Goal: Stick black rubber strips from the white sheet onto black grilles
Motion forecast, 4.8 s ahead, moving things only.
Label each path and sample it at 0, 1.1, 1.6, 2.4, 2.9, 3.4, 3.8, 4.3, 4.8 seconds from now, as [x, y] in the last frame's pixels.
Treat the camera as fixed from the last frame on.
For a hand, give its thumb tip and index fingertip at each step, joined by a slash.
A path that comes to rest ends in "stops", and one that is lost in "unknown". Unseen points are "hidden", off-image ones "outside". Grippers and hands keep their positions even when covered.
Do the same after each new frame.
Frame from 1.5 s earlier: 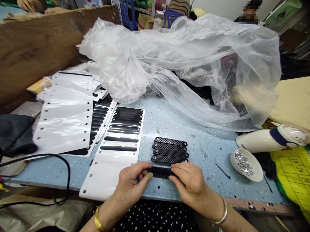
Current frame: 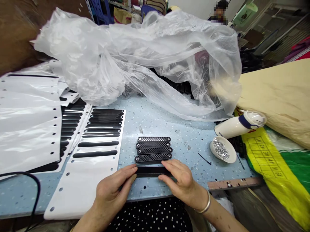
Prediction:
white backing sheet with black strips: [92, 161] [92, 161] [92, 161] [92, 161] [92, 161] [97, 182] [93, 189] [94, 190] [97, 168]
black rubber strip: [153, 170] [155, 168] [161, 168] [161, 168] [156, 168] [152, 172] stops
black rubber strip: [95, 154] [95, 154] [95, 154] [95, 154] [95, 154] [95, 154] [77, 219] [95, 179] [150, 165]
black oblong grille: [153, 174] [155, 172] [162, 171] [162, 172] [157, 172] [152, 175] stops
left hand: [133, 175]/[139, 168] [143, 188]/[150, 183] [164, 171]/[169, 167] [164, 171]/[171, 171] [147, 181]/[156, 175] [55, 223]/[55, 226] outside/[69, 229] [55, 223]/[66, 207] unknown
right hand: [163, 175]/[160, 164] [176, 176]/[174, 173] [172, 175]/[170, 165] [172, 172]/[170, 172] [188, 178]/[188, 170] [96, 206]/[90, 203] [80, 221]/[68, 216] [89, 174]/[86, 182] [147, 171]/[141, 168]

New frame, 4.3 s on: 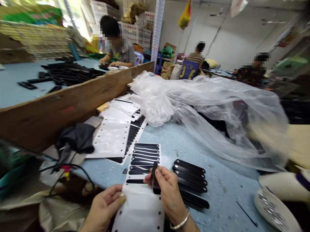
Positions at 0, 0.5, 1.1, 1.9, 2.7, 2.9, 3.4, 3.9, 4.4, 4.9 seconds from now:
white backing sheet with black strips: [143, 187] [147, 167] stops
black rubber strip: [154, 175] [191, 183] [188, 181] [201, 176] [187, 176] [187, 178] [185, 178] stops
black oblong grille: [191, 186] [191, 186] [191, 186] [190, 177] [187, 177] stops
right hand: [158, 169]/[151, 175] [193, 186]/[186, 182] [206, 190]/[201, 184] [210, 182]/[207, 179] [202, 180]/[195, 178] [202, 181]/[196, 179] [198, 180]/[193, 181] [197, 180]/[193, 181] [197, 180]/[192, 176] [198, 182]/[193, 177]

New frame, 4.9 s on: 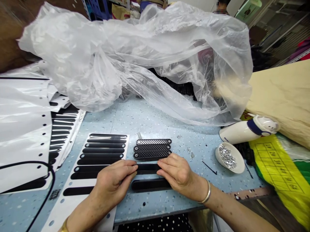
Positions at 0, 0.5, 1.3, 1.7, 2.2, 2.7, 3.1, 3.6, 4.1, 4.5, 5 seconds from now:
black rubber strip: [147, 168] [148, 168] [165, 166] [169, 165] [169, 166] [169, 167] [170, 167] [170, 167] [170, 167] [171, 167] [168, 167]
black oblong grille: [147, 171] [148, 171] [165, 171] [170, 169] [169, 169] [170, 170] [170, 170] [171, 170] [170, 170] stops
left hand: [134, 170]/[140, 169] [135, 170]/[141, 170] [158, 174]/[164, 172] [163, 169]/[173, 165] [160, 170]/[173, 169] [161, 171]/[174, 169] [161, 170]/[174, 169] [161, 171]/[175, 171] [162, 170]/[175, 169] [160, 171]/[173, 172] [163, 172]/[169, 175]
right hand: [160, 171]/[154, 167] [159, 172]/[155, 166] [173, 172]/[172, 160] [175, 170]/[171, 162] [174, 169]/[171, 165] [175, 169]/[171, 166] [175, 169]/[172, 164] [175, 169]/[171, 165] [175, 169]/[171, 166] [175, 170]/[172, 174] [180, 168]/[178, 161]

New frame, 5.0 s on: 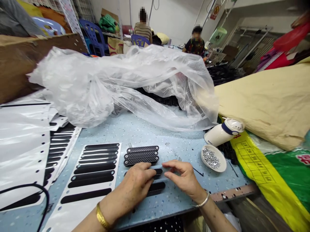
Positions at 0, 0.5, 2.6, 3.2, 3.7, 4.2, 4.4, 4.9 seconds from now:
white backing sheet with black strips: [89, 185] [80, 200] [80, 180] stops
black rubber strip: [155, 172] [141, 176] stops
black rubber strip: [86, 195] [86, 195] [143, 163] [136, 167] [157, 158] [150, 161] [143, 163] [139, 164]
black oblong grille: [155, 175] [141, 179] stops
left hand: [150, 177]/[156, 179] [32, 222]/[34, 228] [89, 198]/[83, 181] [126, 162]/[124, 171] [122, 166]/[121, 161] [126, 165]/[128, 164] [124, 168]/[129, 160] [123, 167]/[129, 164]
right hand: [166, 172]/[163, 166] outside [133, 170]/[130, 165] [147, 165]/[141, 163] [161, 159]/[159, 159] [155, 161]/[152, 160] [154, 163]/[150, 161] [147, 164]/[144, 163]

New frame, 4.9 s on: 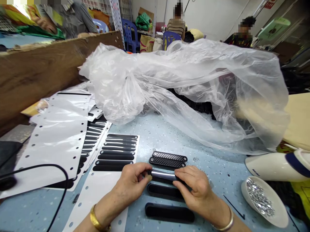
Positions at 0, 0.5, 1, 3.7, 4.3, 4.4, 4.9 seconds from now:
white backing sheet with black strips: [108, 180] [108, 180] [108, 180] outside outside outside [111, 173]
black rubber strip: [110, 168] [110, 168] [110, 168] [110, 168] [106, 222] [114, 214] [176, 166]
left hand: [149, 175]/[154, 173] [150, 175]/[154, 172] [150, 174]/[154, 171] outside outside outside [103, 175]/[101, 163]
right hand: [176, 181]/[172, 178] [176, 180]/[171, 179] [175, 179]/[171, 178] outside outside [97, 225]/outside [170, 175]/[166, 172]

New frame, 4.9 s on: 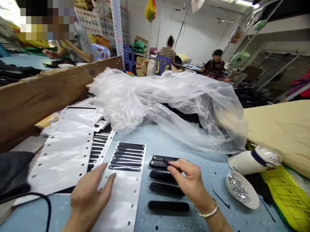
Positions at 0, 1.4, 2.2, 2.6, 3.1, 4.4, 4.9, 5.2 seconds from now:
white backing sheet with black strips: [123, 184] [123, 184] [123, 184] [123, 184] [123, 184] [123, 184] [106, 224] outside
black rubber strip: [173, 165] [168, 164] [161, 167] [161, 167] [161, 166] [169, 167] stops
black oblong grille: [162, 164] [165, 166] [161, 170] [161, 170] [161, 170] [169, 170] stops
left hand: [115, 174]/[112, 164] [153, 165]/[156, 161] [153, 165]/[156, 164] [153, 165]/[156, 161] [154, 164]/[157, 164] [126, 151]/[126, 146] outside outside
right hand: [169, 167]/[166, 165] [177, 165]/[173, 162] [170, 164]/[167, 165] [170, 165]/[168, 166] [169, 165]/[167, 166] [161, 182]/[157, 172] unknown

